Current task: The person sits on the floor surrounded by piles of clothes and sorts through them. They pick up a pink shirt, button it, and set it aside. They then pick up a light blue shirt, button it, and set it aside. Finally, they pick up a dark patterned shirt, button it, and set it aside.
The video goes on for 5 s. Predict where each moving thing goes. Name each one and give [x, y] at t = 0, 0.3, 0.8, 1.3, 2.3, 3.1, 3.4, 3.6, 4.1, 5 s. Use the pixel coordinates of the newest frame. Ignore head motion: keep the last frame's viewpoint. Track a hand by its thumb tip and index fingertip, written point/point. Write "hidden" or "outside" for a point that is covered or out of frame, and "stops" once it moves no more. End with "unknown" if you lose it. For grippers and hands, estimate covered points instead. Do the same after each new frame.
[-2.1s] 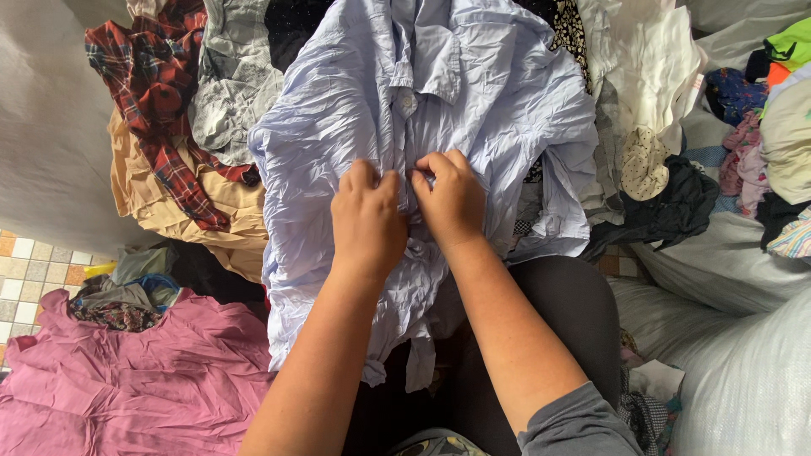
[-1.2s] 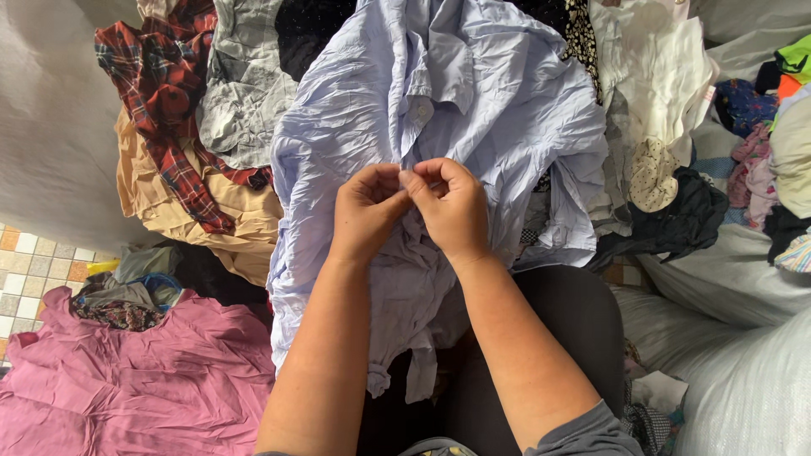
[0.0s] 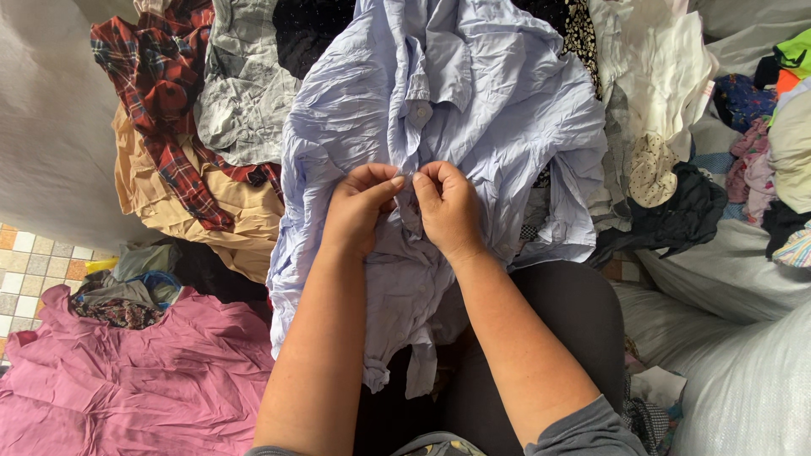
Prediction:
light blue button-up shirt: [424, 149] [424, 147] [417, 148] [419, 150] [424, 150] [428, 156] [429, 156] [428, 152] [418, 177] [2, 240]
left hand: [407, 185]/[400, 175] [401, 182]/[401, 175] [391, 180]/[386, 177] [397, 184]/[394, 178] [409, 179]/[411, 174] [427, 192]/[423, 185] [436, 194]/[426, 188] [429, 189]/[423, 183] [342, 104]/[323, 58] unknown
right hand: [419, 181]/[418, 186] [421, 181]/[420, 182] [436, 174]/[432, 166] [428, 181]/[428, 178] [418, 179]/[424, 183] [431, 182]/[428, 192] [440, 183]/[429, 190] [435, 191]/[427, 201] [496, 131]/[546, 95] outside

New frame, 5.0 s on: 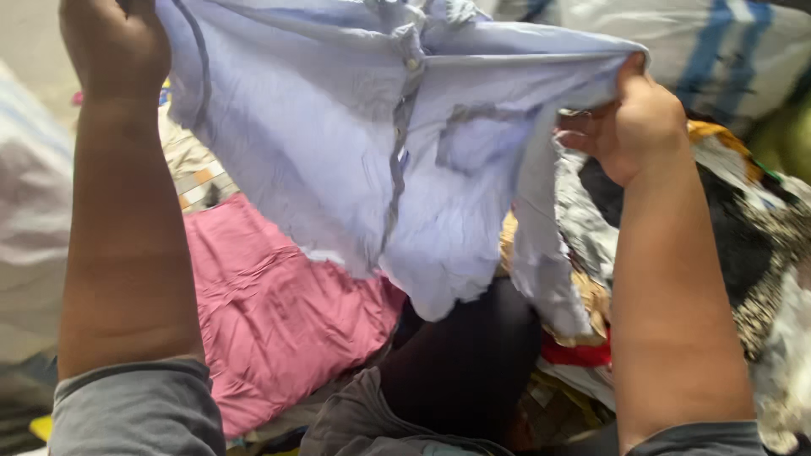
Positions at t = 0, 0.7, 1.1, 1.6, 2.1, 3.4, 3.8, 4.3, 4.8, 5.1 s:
light blue button-up shirt: [387, 146] [257, 260] [257, 288] [265, 272] stops
dark dotted shirt: [732, 228] [732, 228] [732, 228] [732, 228] [732, 228] [634, 268] [666, 236] [678, 255] [675, 294] [729, 325]
left hand: [93, 27]/outside [143, 395]/[149, 386] [250, 366]/[237, 343] [359, 396]/[354, 370] [427, 337]/[427, 330] [531, 311]/[526, 309] [450, 212]/[453, 219] [476, 301]/[484, 304] [587, 316]/[590, 351] [533, 222]/[540, 240]
right hand: [638, 58]/[600, 72] [411, 260]/[401, 249] [401, 297]/[402, 293] [403, 308]/[404, 303] [593, 258]/[589, 254] [557, 325]/[549, 316] [721, 348]/[711, 335] [643, 374]/[625, 362] [610, 366]/[614, 363] outside

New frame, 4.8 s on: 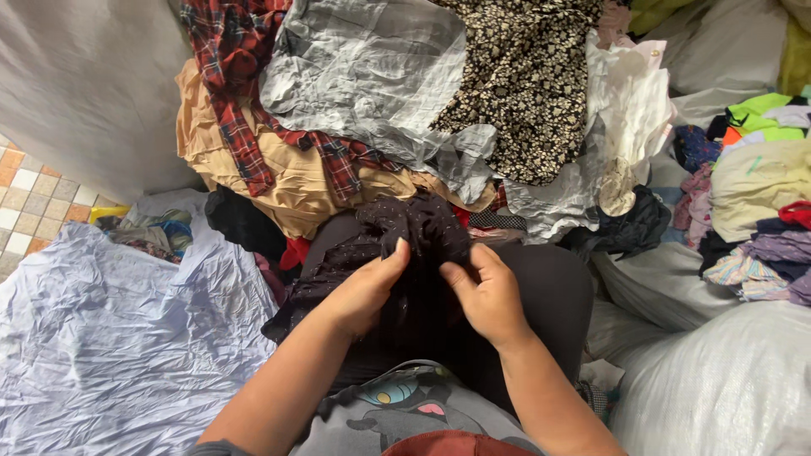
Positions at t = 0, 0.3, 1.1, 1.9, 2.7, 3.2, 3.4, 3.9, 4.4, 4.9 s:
dark dotted shirt: [399, 266] [460, 240] [403, 178] [398, 192] [414, 189] [401, 201] [389, 174] [371, 221] [373, 236] [370, 233]
left hand: [401, 246]/[428, 267] [291, 177]/[321, 183] [247, 100]/[205, 50] [282, 85]/[285, 68] [160, 126]/[159, 126] outside [30, 94]/[19, 102] [348, 314]/[335, 301] [349, 289]/[346, 291] [339, 298]/[323, 289]
right hand: [451, 270]/[457, 259] [674, 237]/[655, 227] [624, 137]/[625, 118] [536, 103]/[544, 90] [699, 163]/[707, 138] unknown

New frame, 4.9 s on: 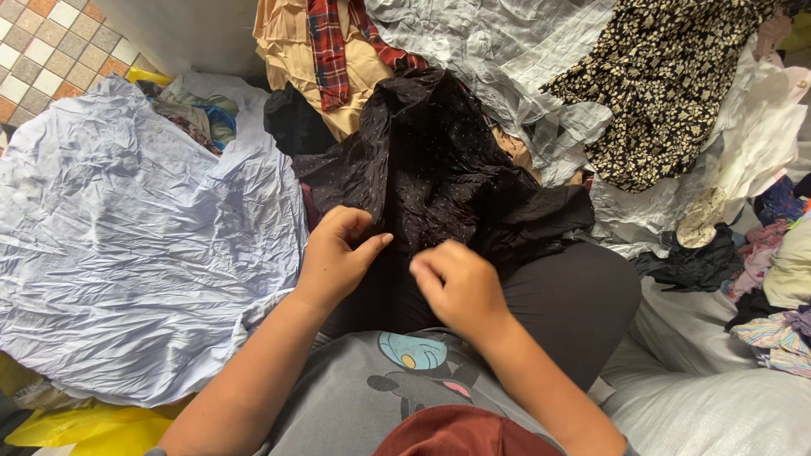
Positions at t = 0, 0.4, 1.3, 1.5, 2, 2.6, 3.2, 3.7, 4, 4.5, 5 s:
dark dotted shirt: [424, 184] [411, 172] [397, 192] [397, 195] [410, 196] [399, 201] [388, 207] [412, 204] [413, 202] [404, 199] [406, 202]
left hand: [389, 245]/[376, 230] [372, 268]/[371, 256] [322, 313]/[310, 327] [367, 341]/[366, 320] [416, 293]/[417, 274] [429, 245]/[436, 241] [435, 245]/[441, 244] [427, 254]/[431, 248] [396, 233]/[403, 230] [410, 234]/[415, 238] [422, 251]/[418, 248]
right hand: [414, 270]/[414, 271] [398, 184]/[396, 182] [486, 72]/[481, 71] [465, 95]/[468, 76] [426, 304]/[428, 296] [448, 299]/[456, 274] [445, 213]/[455, 219] [547, 110]/[540, 136] [530, 116]/[527, 141] [483, 167]/[490, 183] [484, 173]/[488, 190]

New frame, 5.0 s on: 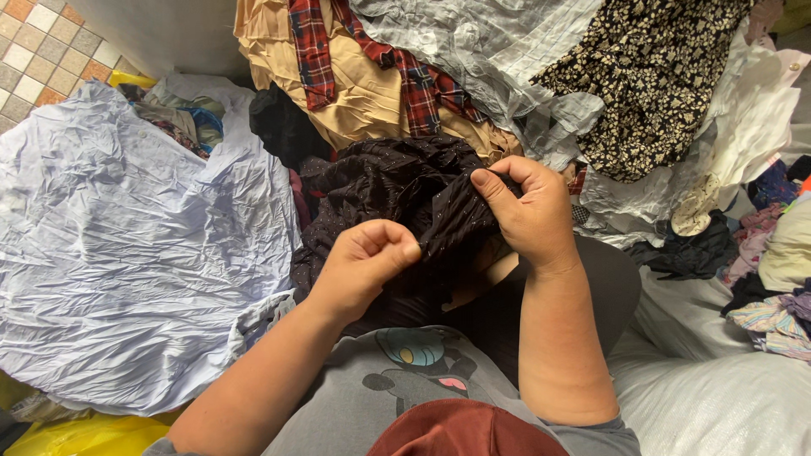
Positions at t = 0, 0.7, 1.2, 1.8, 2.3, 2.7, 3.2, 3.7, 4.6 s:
dark dotted shirt: [399, 203] [384, 203] [419, 201] [398, 200] [393, 200] [393, 203] [393, 210] [384, 204] [408, 178]
left hand: [417, 252]/[412, 249] [457, 270]/[442, 257] [408, 217]/[401, 221] [411, 251]/[404, 252] [408, 253]/[397, 263] [418, 259]/[411, 239] [423, 290]/[424, 270] [382, 298]/[365, 260] [413, 269]/[403, 252]
right hand: [478, 171]/[481, 188] [427, 223]/[438, 230] [487, 167]/[500, 179] [483, 137]/[499, 151] [461, 127]/[477, 135] [445, 194]/[452, 178] [427, 271]/[426, 268] [403, 242]/[407, 243] [520, 132]/[519, 130]

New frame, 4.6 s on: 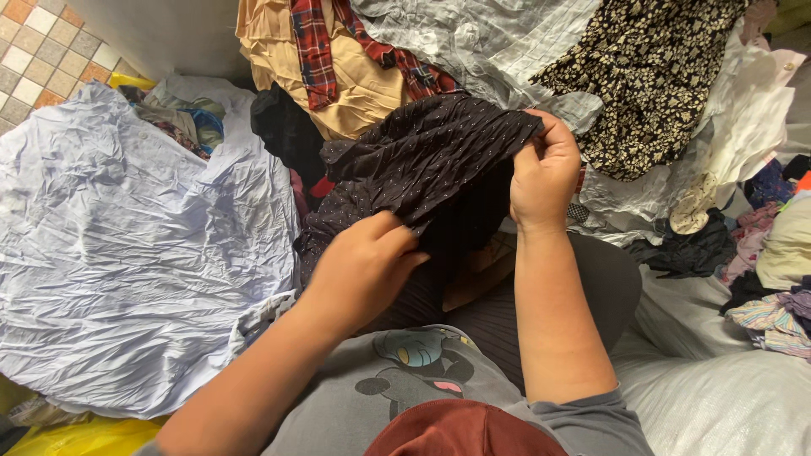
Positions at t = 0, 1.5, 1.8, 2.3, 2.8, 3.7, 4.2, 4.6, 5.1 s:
dark dotted shirt: [412, 177] [422, 185] [422, 191] [405, 190] [407, 188] [405, 192] stops
left hand: [417, 268]/[407, 251] [411, 228]/[417, 215] [406, 258]/[407, 248] [410, 237]/[412, 225] [421, 243]/[424, 237] [413, 251]/[410, 243] [417, 252]/[419, 239] [423, 251]/[420, 243] [422, 247]/[422, 239]
right hand: [523, 132]/[522, 129] [516, 177]/[528, 184] [525, 170]/[535, 175] [440, 227]/[430, 199] [447, 224]/[436, 227] [458, 215]/[459, 199] [439, 240]/[441, 230] [439, 243]/[448, 241] [435, 240]/[448, 235]

